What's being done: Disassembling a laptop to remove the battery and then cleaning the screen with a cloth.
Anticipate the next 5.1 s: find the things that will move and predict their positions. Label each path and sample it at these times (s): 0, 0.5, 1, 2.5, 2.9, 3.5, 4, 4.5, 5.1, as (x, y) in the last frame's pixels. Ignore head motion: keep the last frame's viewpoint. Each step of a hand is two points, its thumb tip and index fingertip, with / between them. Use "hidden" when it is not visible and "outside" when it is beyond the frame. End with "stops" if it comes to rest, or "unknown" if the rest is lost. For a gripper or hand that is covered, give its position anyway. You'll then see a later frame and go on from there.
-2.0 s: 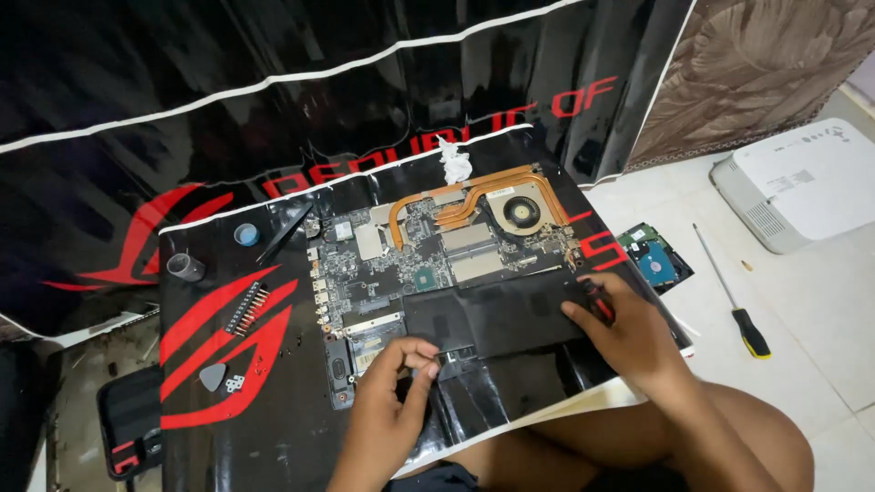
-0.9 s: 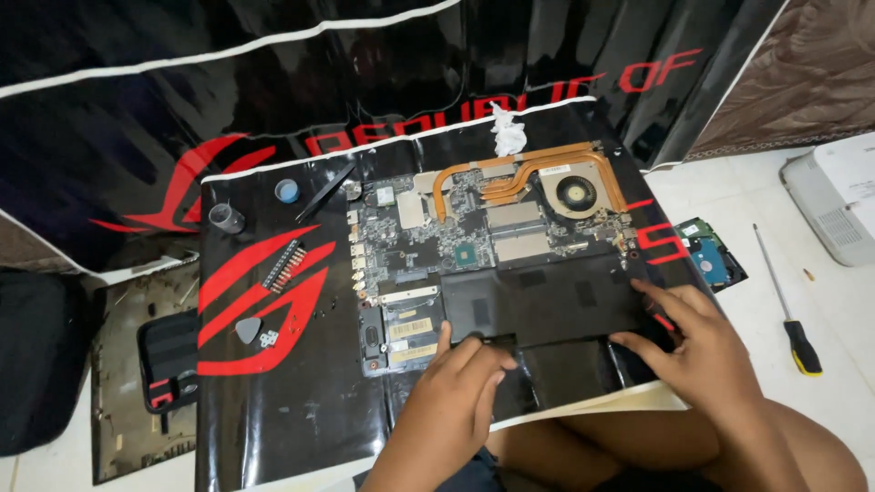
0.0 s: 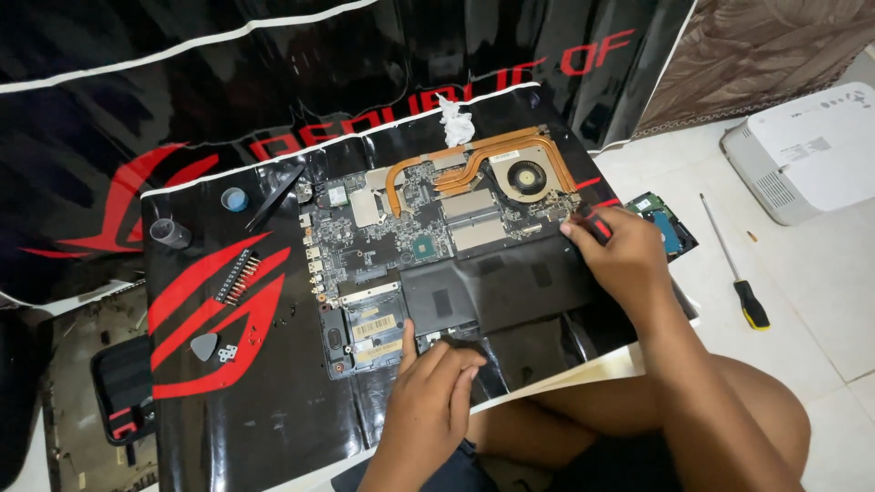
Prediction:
red and black precision screwdriver: (600, 227) (599, 213) (601, 208) (590, 214) (583, 215) (597, 214) (604, 213) (585, 228) (603, 216)
left hand: (467, 368)/(479, 366) (463, 368)/(474, 363) (481, 358)/(494, 336) (430, 320)/(439, 308) (426, 323)/(435, 309) (477, 329)/(498, 307) (526, 291)/(546, 283) (525, 286)/(543, 276) (529, 282)/(543, 272)
right hand: (570, 229)/(578, 223) (576, 221)/(582, 224) (576, 218)/(575, 210) (586, 224)/(591, 212) (588, 230)/(588, 208) (579, 220)/(578, 233) (580, 219)/(591, 226) (570, 231)/(571, 215) (571, 227)/(578, 221)

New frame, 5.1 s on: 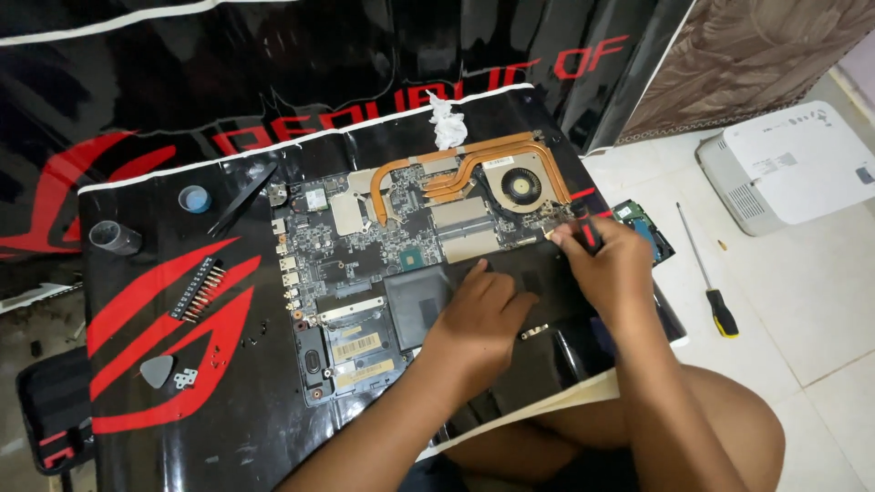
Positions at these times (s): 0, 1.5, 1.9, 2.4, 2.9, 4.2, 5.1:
red and black precision screwdriver: (588, 232) (565, 211) (579, 235) (571, 230) (586, 224) hidden hidden
right hand: (556, 242)/(563, 236) (568, 234)/(573, 223) (581, 243)/(573, 245) (578, 240)/(571, 234) (578, 236)/(574, 234) (581, 237)/(568, 224) (581, 237)/(563, 216)

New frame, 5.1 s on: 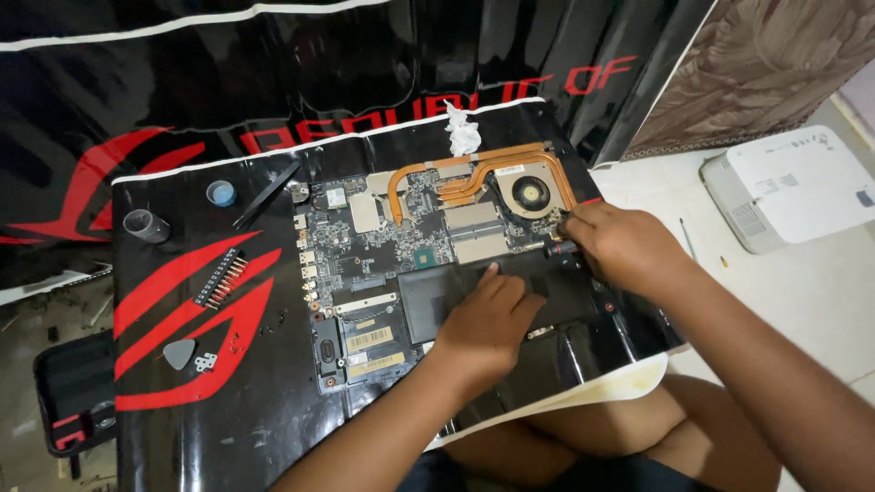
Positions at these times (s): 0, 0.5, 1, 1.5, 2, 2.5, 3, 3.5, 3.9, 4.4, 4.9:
red and black precision screwdriver: hidden hidden (571, 327) (588, 297) (573, 328) (558, 326) (579, 358) (586, 376) (585, 370) (585, 371) (561, 343)
left hand: (525, 308)/(541, 298) (519, 321)/(527, 297) (497, 344)/(508, 343) (476, 333)/(476, 325) (477, 379)/(480, 369) (464, 372)/(467, 359) (480, 384)/(479, 375) (492, 393)/(491, 386) (479, 390)/(478, 383) (484, 391)/(483, 384) (472, 371)/(475, 363)
right hand: (586, 244)/(570, 224) (591, 279)/(574, 256) (593, 316)/(583, 288) (592, 297)/(616, 260) (568, 333)/(611, 287) (550, 327)/(602, 280) (614, 314)/(563, 349) (623, 332)/(568, 373) (628, 328)/(568, 362) (629, 331)/(569, 362) (562, 345)/(597, 299)

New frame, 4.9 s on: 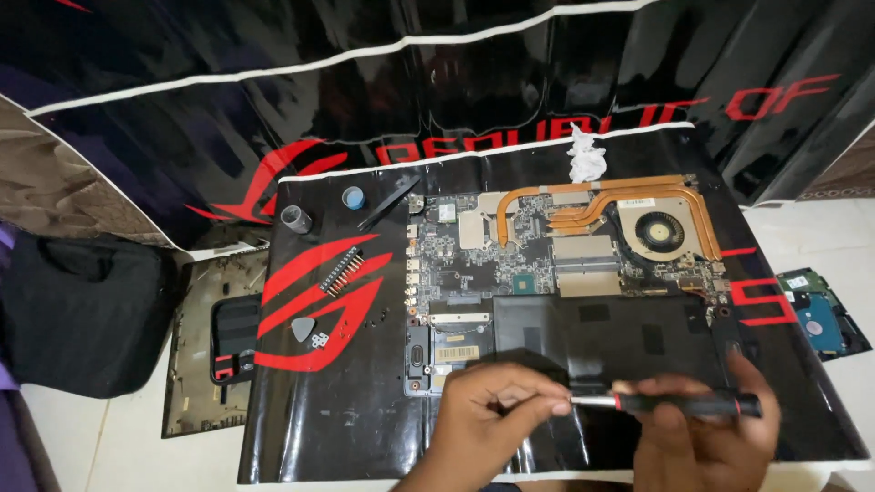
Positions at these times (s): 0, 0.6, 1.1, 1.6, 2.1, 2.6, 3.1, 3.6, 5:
red and black precision screwdriver: (670, 403) (667, 383) (661, 380) (658, 373) (610, 342) (619, 344) (632, 349) (637, 348) (681, 356)
left hand: (557, 407)/(562, 399) (556, 453)/(528, 382) outside/(487, 469) outside (389, 287)/(391, 279) (388, 288)/(400, 289) (386, 285)/(400, 288) (393, 294)/(400, 287) (392, 228)/(392, 224)
right hand: (672, 407)/(728, 364) (672, 388)/(726, 345) (663, 390)/(719, 348) (662, 379)/(716, 338) (607, 353)/(666, 300) (618, 346)/(668, 307) (636, 353)/(687, 319) (638, 350)/(687, 315) (688, 356)/(743, 329)

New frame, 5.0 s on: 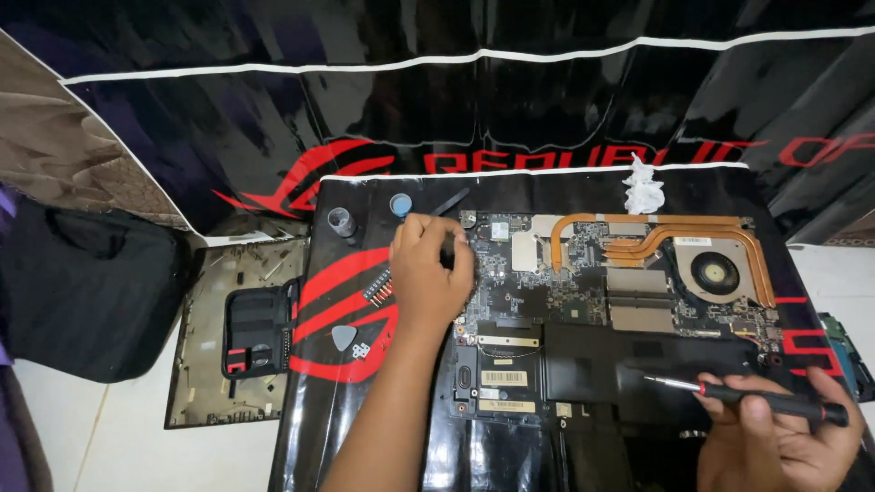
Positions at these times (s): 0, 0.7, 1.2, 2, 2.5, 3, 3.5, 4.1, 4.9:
red and black precision screwdriver: (752, 399) (720, 323) (547, 199) (531, 194) (514, 190) (483, 189) (480, 179) (477, 184) (476, 176)
left hand: (461, 240)/(461, 235) (466, 245)/(472, 229) (467, 248)/(479, 238) stops
right hand: (763, 401)/(820, 378) (707, 334)/(772, 283) (539, 203)/(570, 155) (519, 202)/(542, 152) (504, 206)/(511, 152) (480, 204)/(480, 156) (485, 198)/(489, 182) (485, 201)/(490, 187) (484, 196)/(494, 180)

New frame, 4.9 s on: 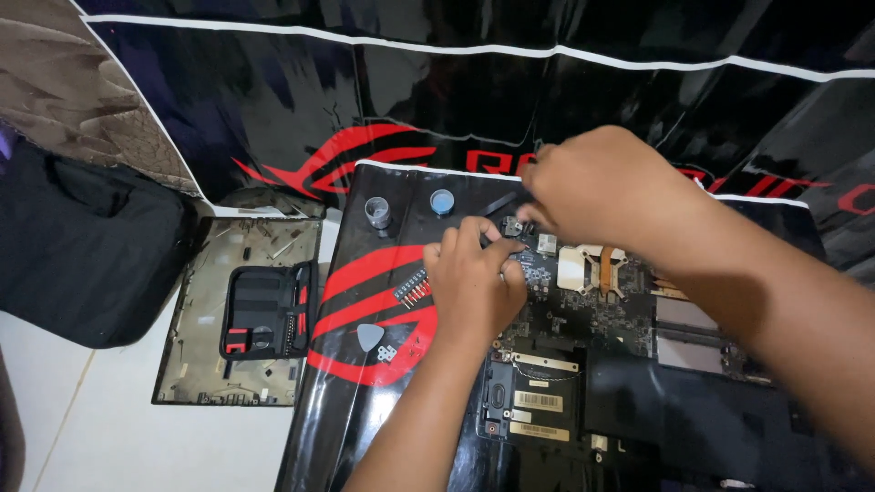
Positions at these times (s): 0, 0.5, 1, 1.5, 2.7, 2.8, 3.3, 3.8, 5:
red and black precision screwdriver: (530, 184) hidden hidden hidden hidden hidden hidden hidden outside
left hand: (500, 263)/(519, 254) (500, 265)/(519, 254) (502, 266)/(518, 253) (502, 267)/(519, 252) (500, 266)/(518, 253) (501, 265)/(518, 253) (500, 249)/(504, 236) (448, 259)/(458, 254) (483, 430)/(487, 425)
right hand: (538, 208)/(548, 190) (535, 210)/(536, 189) (546, 213)/(560, 202) (544, 218)/(541, 193) (539, 206)/(551, 202) (537, 214)/(535, 188) (542, 215)/(540, 198) (555, 222)/(562, 205) outside

